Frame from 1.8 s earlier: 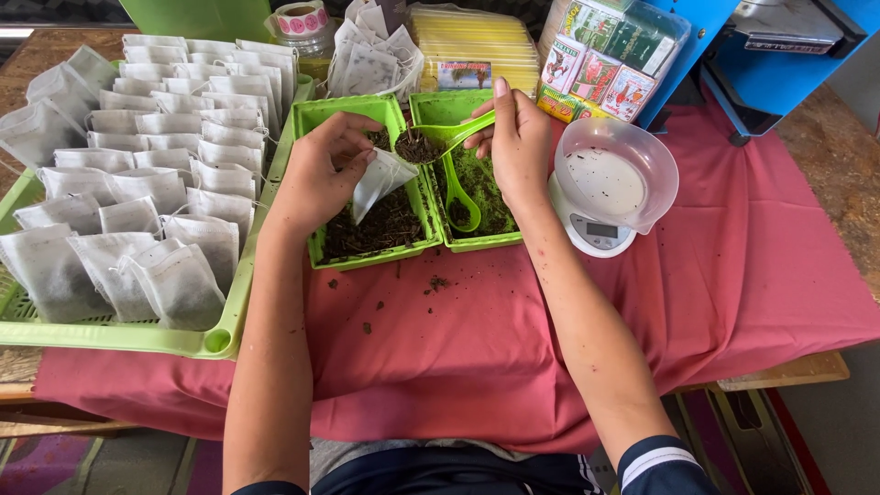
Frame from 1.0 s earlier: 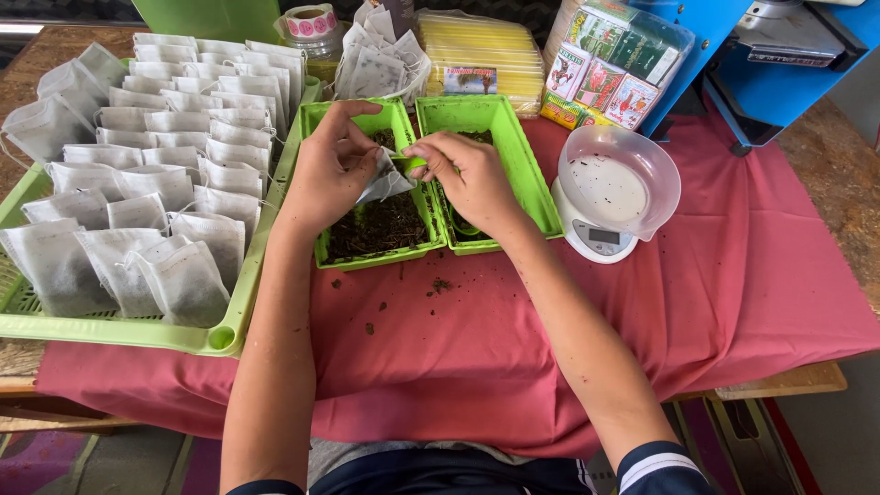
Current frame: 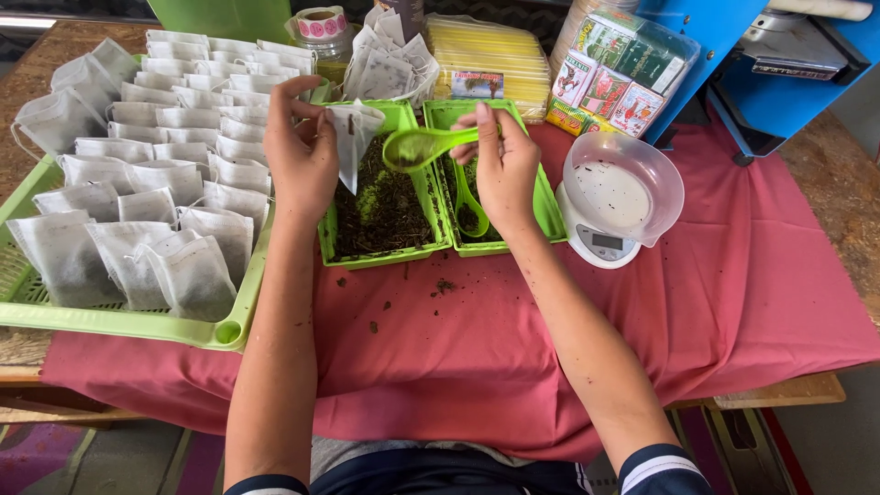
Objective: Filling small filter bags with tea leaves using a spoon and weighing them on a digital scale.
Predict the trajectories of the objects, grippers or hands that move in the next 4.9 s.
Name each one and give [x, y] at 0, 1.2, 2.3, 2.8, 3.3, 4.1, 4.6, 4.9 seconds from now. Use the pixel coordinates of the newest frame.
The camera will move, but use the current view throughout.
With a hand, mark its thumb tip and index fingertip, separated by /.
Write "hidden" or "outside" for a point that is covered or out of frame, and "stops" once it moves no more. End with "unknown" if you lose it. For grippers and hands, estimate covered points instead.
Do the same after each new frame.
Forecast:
white filter bag with tea leaves: [352, 140] [377, 161] [323, 137] [342, 144] [375, 163] [393, 181] [391, 185] [394, 175]
green plastic spoon: [432, 143] [387, 209] [366, 142] [396, 195] [440, 176] [459, 124] [449, 143] [438, 140]
left hand: [322, 115]/[319, 84] [355, 120]/[345, 90] [288, 101]/[274, 81] [320, 106]/[312, 84] [359, 135]/[370, 115] [374, 148]/[381, 102] [383, 150]/[387, 106] [372, 146]/[373, 103]
right hand: [479, 115]/[458, 126] [410, 172]/[403, 168] [368, 146]/[351, 126] [396, 188]/[395, 183] [457, 150]/[455, 140] [486, 112]/[488, 96] [446, 147]/[437, 123] [437, 145]/[429, 130]

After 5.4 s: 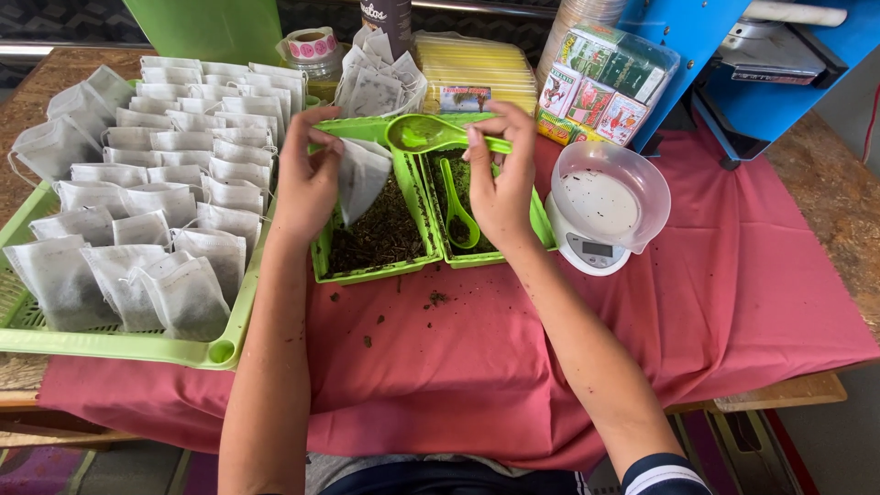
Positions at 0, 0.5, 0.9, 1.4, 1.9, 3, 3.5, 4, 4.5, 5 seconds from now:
white filter bag with tea leaves: [362, 177] [366, 179] [414, 159] [411, 182] [405, 161] [427, 176] [429, 130] [418, 142] stops
green plastic spoon: [447, 135] [371, 218] stops
left hand: [331, 150]/[335, 112] [341, 139]/[334, 106] [403, 163]/[399, 140] [394, 158]/[397, 154] [375, 148]/[380, 148] [346, 127]/[336, 110] [406, 164]/[402, 150] [387, 151]/[387, 148] [409, 177]/[397, 175] [418, 184]/[404, 179]
right hand: [476, 135]/[488, 107] [397, 192]/[403, 155] [410, 179]/[433, 167] [437, 158]/[433, 161] [422, 176]/[422, 159] [445, 162]/[454, 136] [452, 147]/[457, 148] [416, 183]/[415, 162] [423, 177]/[423, 159] [426, 177]/[424, 163]

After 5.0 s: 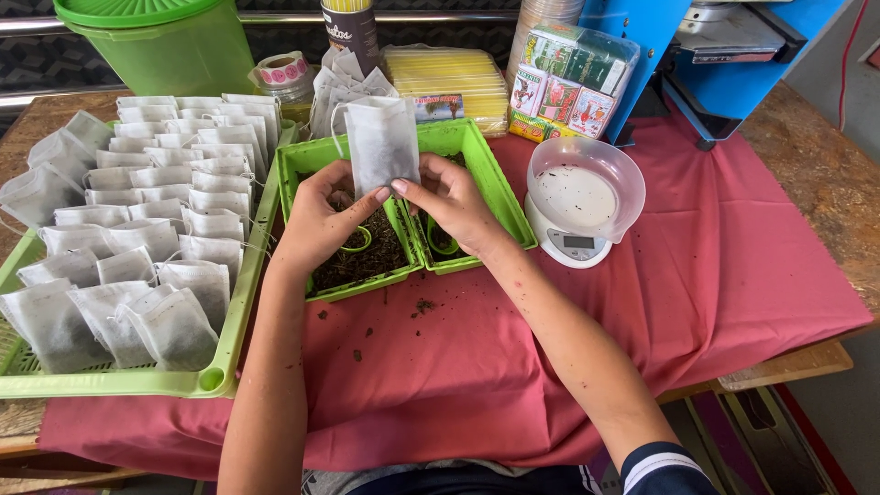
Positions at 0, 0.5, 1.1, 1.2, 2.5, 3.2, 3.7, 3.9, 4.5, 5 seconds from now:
white filter bag with tea leaves: [382, 146] [382, 146] [480, 72] [512, 75] [552, 269] [531, 274] [534, 274] [535, 274] [545, 270] [598, 138]
left hand: [386, 192]/[374, 189] [383, 189]/[374, 188] [391, 201]/[386, 173] [391, 202]/[387, 174] [568, 303]/[549, 300] [548, 296]/[535, 285] [549, 298]/[539, 288] [549, 298]/[540, 289] [562, 293]/[549, 287] [593, 156]/[566, 141]
right hand: [396, 185]/[394, 171] [395, 185]/[395, 171] [484, 124]/[484, 102] [504, 132]/[506, 101] [603, 299]/[592, 267] [614, 279]/[599, 265] [625, 277]/[609, 271] [626, 277]/[609, 271] [632, 277]/[613, 273] [616, 151]/[632, 169]

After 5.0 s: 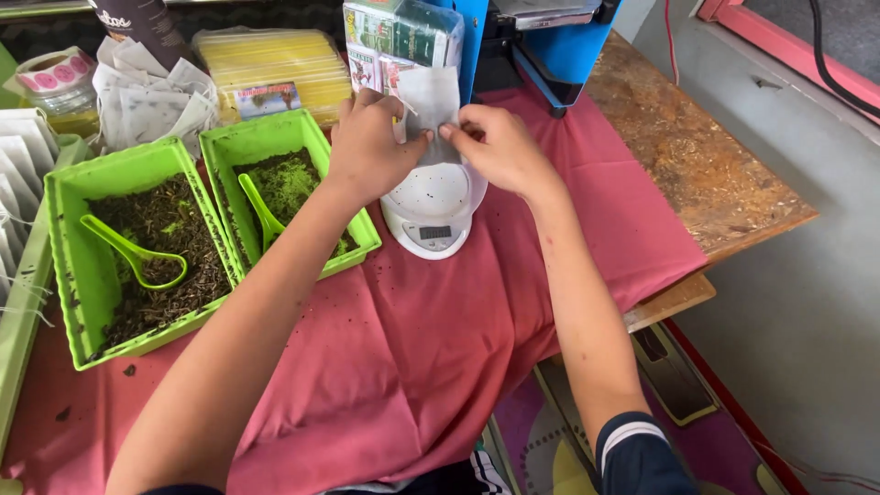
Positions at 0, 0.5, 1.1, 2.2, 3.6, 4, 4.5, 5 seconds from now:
white filter bag with tea leaves: [429, 114] [411, 125] [411, 126] [346, 105] [174, 149] [184, 141] [192, 142] [212, 139]
left hand: [429, 134]/[402, 121] [389, 101]/[363, 106] [379, 91]/[367, 100] [308, 70]/[299, 76] [196, 184]/[184, 180] [206, 182]/[151, 136] [265, 228]/[246, 184] [266, 233]/[252, 204]
right hand: [444, 128]/[463, 145] [469, 84]/[473, 106] [486, 92]/[477, 109] [366, 131]/[391, 69] [197, 171]/[196, 156] [219, 159]/[221, 156] [223, 145]/[214, 140] [237, 147]/[226, 141]

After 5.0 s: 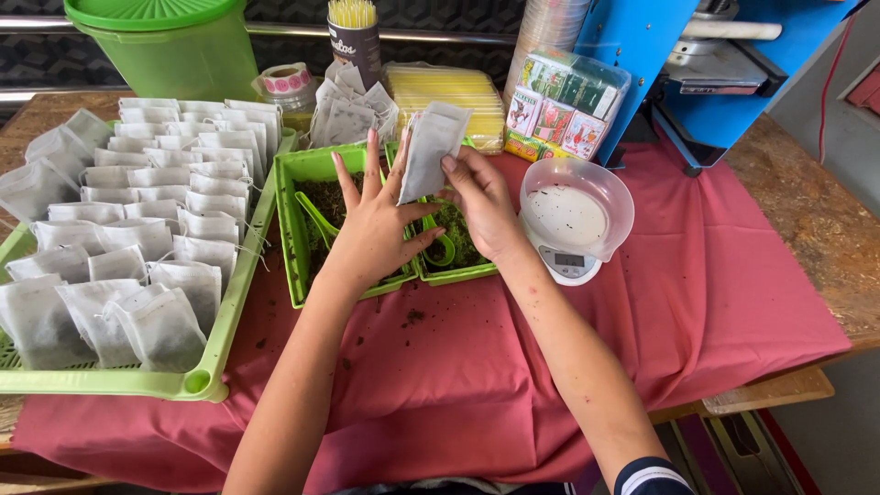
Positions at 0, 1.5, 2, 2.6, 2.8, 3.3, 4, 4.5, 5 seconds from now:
white filter bag with tea leaves: [432, 151] [427, 156] [426, 156] [429, 153] [426, 155] [410, 154] [408, 148] [408, 151] [405, 163]
left hand: [448, 232]/[439, 207] [446, 238]/[441, 215] [448, 240]/[448, 217] [416, 189]/[392, 155] [417, 187]/[402, 169] [400, 177]/[393, 173] [417, 178]/[394, 212] [410, 179]/[393, 213] [404, 174]/[385, 191]
right hand: [447, 160]/[438, 154] [450, 161]/[441, 161] [448, 160]/[440, 163] [444, 162]/[438, 165] [441, 166]/[435, 166] [420, 187]/[416, 176] [423, 182]/[414, 174] [427, 181]/[417, 173] [423, 190]/[421, 197]

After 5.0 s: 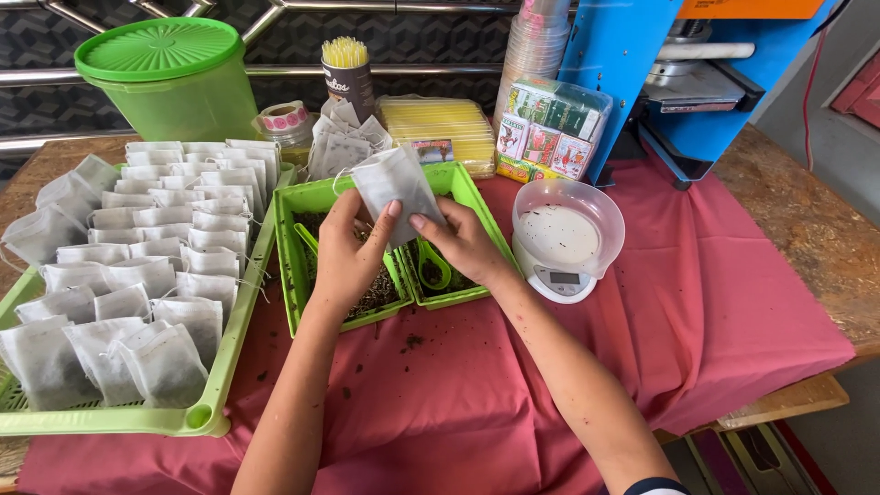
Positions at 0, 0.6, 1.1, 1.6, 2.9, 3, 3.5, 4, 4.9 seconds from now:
white filter bag with tea leaves: [397, 194] [407, 206] [410, 200] [414, 183] outside outside [25, 280] stops
left hand: [396, 204]/[379, 221] [405, 211]/[381, 231] [409, 213]/[388, 224] [411, 217]/[384, 237] [11, 268]/outside [26, 280]/outside outside [346, 174]/[330, 144] [320, 214]/[296, 188]
right hand: [415, 219]/[414, 226] [414, 207]/[404, 207] [420, 200]/[410, 205] [417, 198]/[415, 203] outside outside [172, 168]/[169, 168] [380, 159]/[382, 160] [450, 190]/[452, 189]

